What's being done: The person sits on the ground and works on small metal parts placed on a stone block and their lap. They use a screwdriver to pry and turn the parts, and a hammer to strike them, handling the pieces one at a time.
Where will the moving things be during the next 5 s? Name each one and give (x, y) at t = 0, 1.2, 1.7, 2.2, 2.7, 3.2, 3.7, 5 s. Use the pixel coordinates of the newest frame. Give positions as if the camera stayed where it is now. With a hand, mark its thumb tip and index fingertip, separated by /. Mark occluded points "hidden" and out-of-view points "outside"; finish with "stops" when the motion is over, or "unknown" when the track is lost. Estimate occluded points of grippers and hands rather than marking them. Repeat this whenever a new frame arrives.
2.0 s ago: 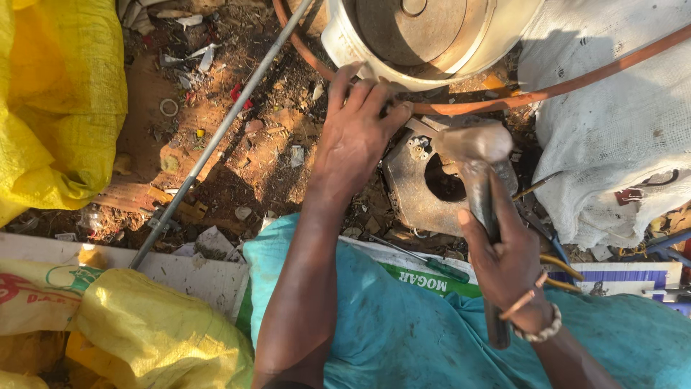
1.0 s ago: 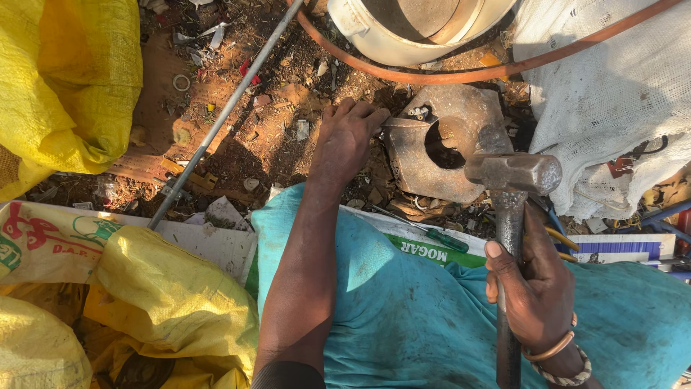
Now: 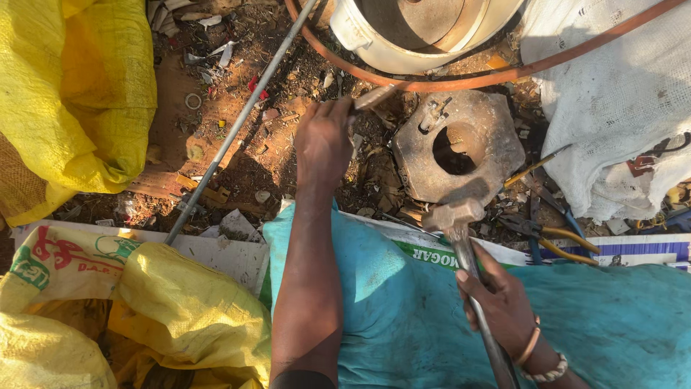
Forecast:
steel hammer: (469, 270) hidden hidden (438, 268) stops
flat metal chisel: (365, 102) (320, 125) stops
green-handled screwdriver: hidden hidden hidden (509, 202) (514, 217) (505, 186) (497, 181) (532, 144)
small metal part: (435, 110) (430, 111) (429, 113) (434, 112) (433, 120) (432, 129) (435, 123) (437, 124)
left hand: (351, 115)/(349, 99) (455, 113)/(439, 81) (460, 112)/(444, 76) (447, 124)/(439, 86) (440, 144)/(431, 106) (434, 149)/(445, 121) (439, 142)/(448, 121) (436, 136)/(448, 113)

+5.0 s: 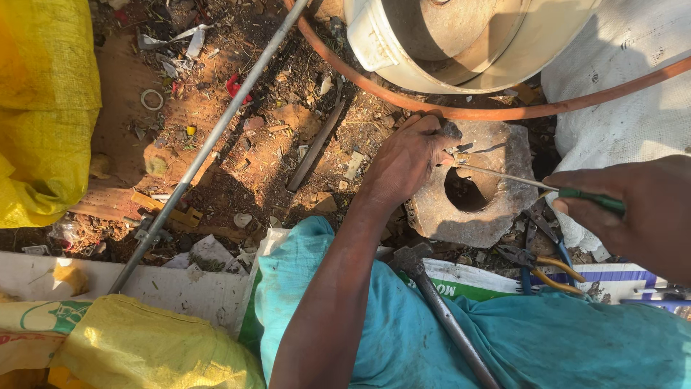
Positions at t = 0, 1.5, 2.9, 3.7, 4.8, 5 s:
flat metal chisel: (315, 146) (315, 146) (315, 146) (315, 146) (323, 129) (319, 122)
green-handled screwdriver: (553, 189) (556, 179) (541, 142) (544, 145) (585, 262) (572, 254)
small metal part: (453, 157) (457, 148) (455, 148) (456, 146) (443, 144) (443, 144)
left hand: (443, 161)/(460, 138) (454, 153)/(460, 126) (445, 157)/(442, 125) (450, 154)/(443, 127) (330, 144)/(303, 132) (325, 153)/(295, 133)
right hand: (559, 209)/(557, 189) (574, 196)/(576, 171) (561, 154)/(561, 144) (561, 164)/(555, 139) (590, 276)/(594, 251) (583, 264)/(580, 245)

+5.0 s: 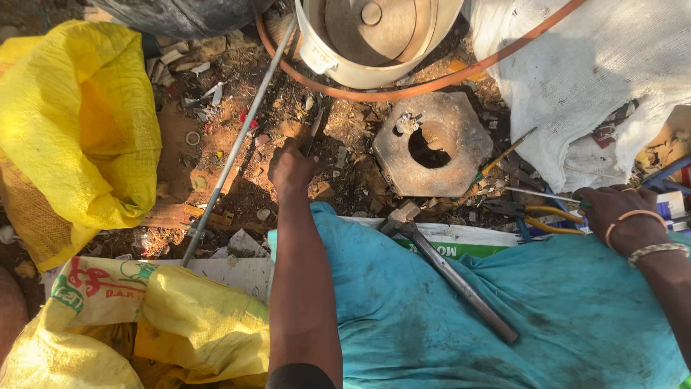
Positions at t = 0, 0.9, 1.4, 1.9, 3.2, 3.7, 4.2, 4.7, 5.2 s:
steel hammer: (443, 268) (443, 268) (443, 268) (442, 259) (445, 152) (448, 165) (492, 218) (478, 210) (456, 175)
flat metal chisel: (311, 132) (352, 118) (374, 124) (383, 114) (390, 115) (388, 113) (387, 135) (390, 126) (390, 127)
left hand: (322, 158)/(297, 147) (354, 135)/(336, 137) (373, 134)/(362, 129) (369, 120)/(376, 105) (373, 124)/(387, 108) (375, 121)/(386, 101) (368, 144)/(380, 126) (373, 141)/(382, 122) (377, 138)/(384, 121)
right hand: (585, 209)/(578, 193) (414, 138)/(413, 123) (430, 176)/(435, 161) (446, 285)/(453, 256) (451, 179)/(459, 150) (449, 191)/(456, 164) (490, 242)/(496, 214) (478, 235)/(487, 203) (462, 203)/(474, 176)

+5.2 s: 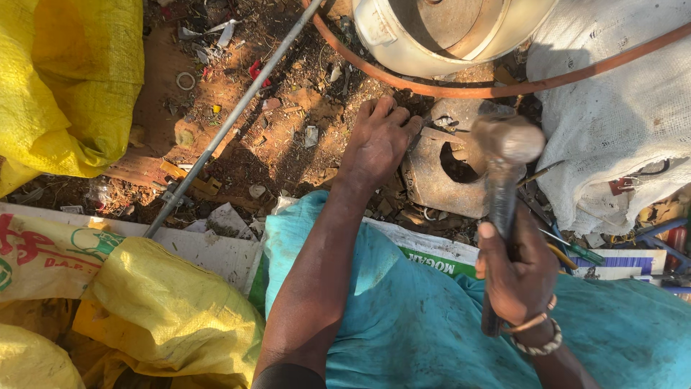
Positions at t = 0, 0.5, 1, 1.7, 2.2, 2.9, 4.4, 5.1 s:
steel hammer: (500, 205) (486, 226) (452, 308) (459, 304) stops
flat metal chisel: (425, 129) (425, 136) (360, 114) (343, 122) stops
green-handled screwdriver: (569, 246) (569, 246) (569, 246) (569, 249) (519, 205) (533, 172) (511, 155) (518, 152)
small metal part: (446, 124) (446, 124) (446, 124) (444, 132) (447, 128) (450, 133) stops
left hand: (404, 135)/(416, 118) (402, 136)/(416, 118) (353, 125)/(348, 116) (438, 161)/(436, 118) (447, 154)/(452, 111) (437, 161)/(465, 143) (437, 133)/(457, 121) (431, 136)/(455, 120)
right hand: (487, 232)/(503, 204) (471, 248)/(475, 230) (446, 298)/(441, 299) (561, 242)/(564, 241) (517, 221)/(511, 215) (548, 202)/(550, 177) (523, 170)/(532, 166) (529, 162)/(539, 170)

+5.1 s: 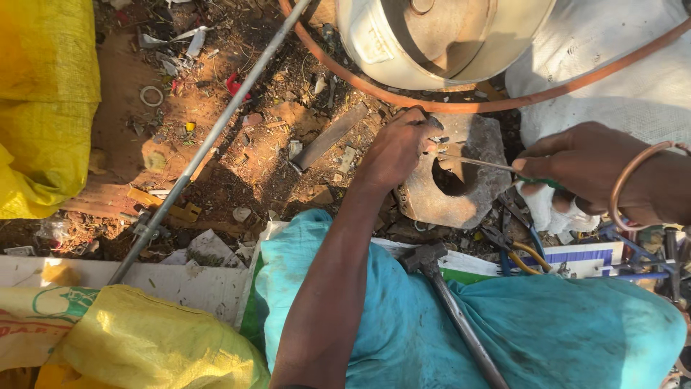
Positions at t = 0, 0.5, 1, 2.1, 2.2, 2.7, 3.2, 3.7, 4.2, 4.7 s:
flat metal chisel: (329, 136) (329, 136) (329, 136) (329, 136) (329, 136) (329, 136) (329, 136) (348, 120) (333, 120) (415, 128)
green-handled screwdriver: (512, 169) (515, 163) (531, 144) (507, 122) (507, 124) (485, 109) (560, 183) (549, 234) (541, 234) (551, 232)
left hand: (418, 146)/(441, 131) (419, 146)/(441, 129) (438, 143)/(445, 112) (433, 143)/(430, 132) (433, 143)/(431, 132) (431, 141)/(430, 131) (434, 164)/(434, 126) (356, 128)/(338, 113) (329, 133)/(306, 112) (393, 138)/(386, 118)
right hand: (517, 175)/(524, 181) (553, 191)/(524, 158) (546, 165)/(542, 143) (522, 132)/(521, 127) (523, 130)/(520, 126) (536, 119)/(502, 100) (560, 203)/(564, 178) (545, 234)/(549, 224) (535, 226)/(560, 222) (453, 291)/(453, 280)

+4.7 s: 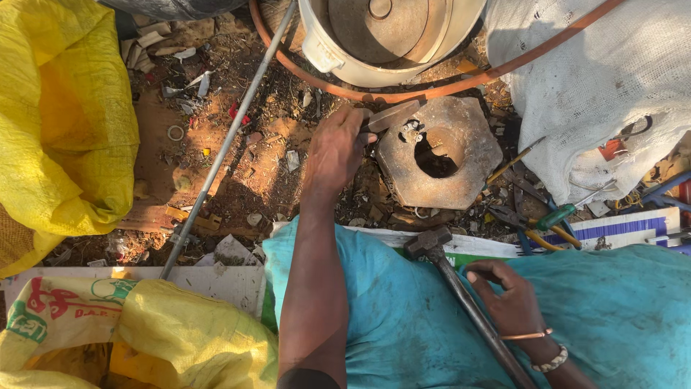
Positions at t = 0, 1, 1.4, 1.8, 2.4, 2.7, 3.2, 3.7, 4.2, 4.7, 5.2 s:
steel hammer: (466, 300) (460, 289) (472, 292) (495, 206) (573, 166) (485, 202) (503, 255) (498, 247) (561, 218) (505, 248) (491, 289)
flat metal chisel: (383, 119) (397, 117) (398, 117) (395, 115) (394, 116) (373, 106) (389, 136) (389, 133) (390, 131) (378, 126) (326, 121)
left hand: (375, 132)/(366, 115) (384, 120)/(397, 107) (385, 118)/(396, 102) (384, 120)/(396, 106) (386, 121)/(396, 105) (356, 126)/(372, 99) (373, 142)/(386, 128) (373, 137)/(387, 124) (379, 136)/(391, 125) (366, 131)/(373, 117) (313, 132)/(314, 121)
right hand: (471, 277)/(471, 267) (441, 284)/(459, 261) (458, 301)/(454, 280) (474, 227)/(491, 183) (505, 179)/(521, 154) (470, 209)/(475, 182) (492, 263)/(496, 232) (488, 256)/(493, 225) (489, 306)/(510, 300) (494, 259)/(489, 250) (480, 296)/(483, 284)

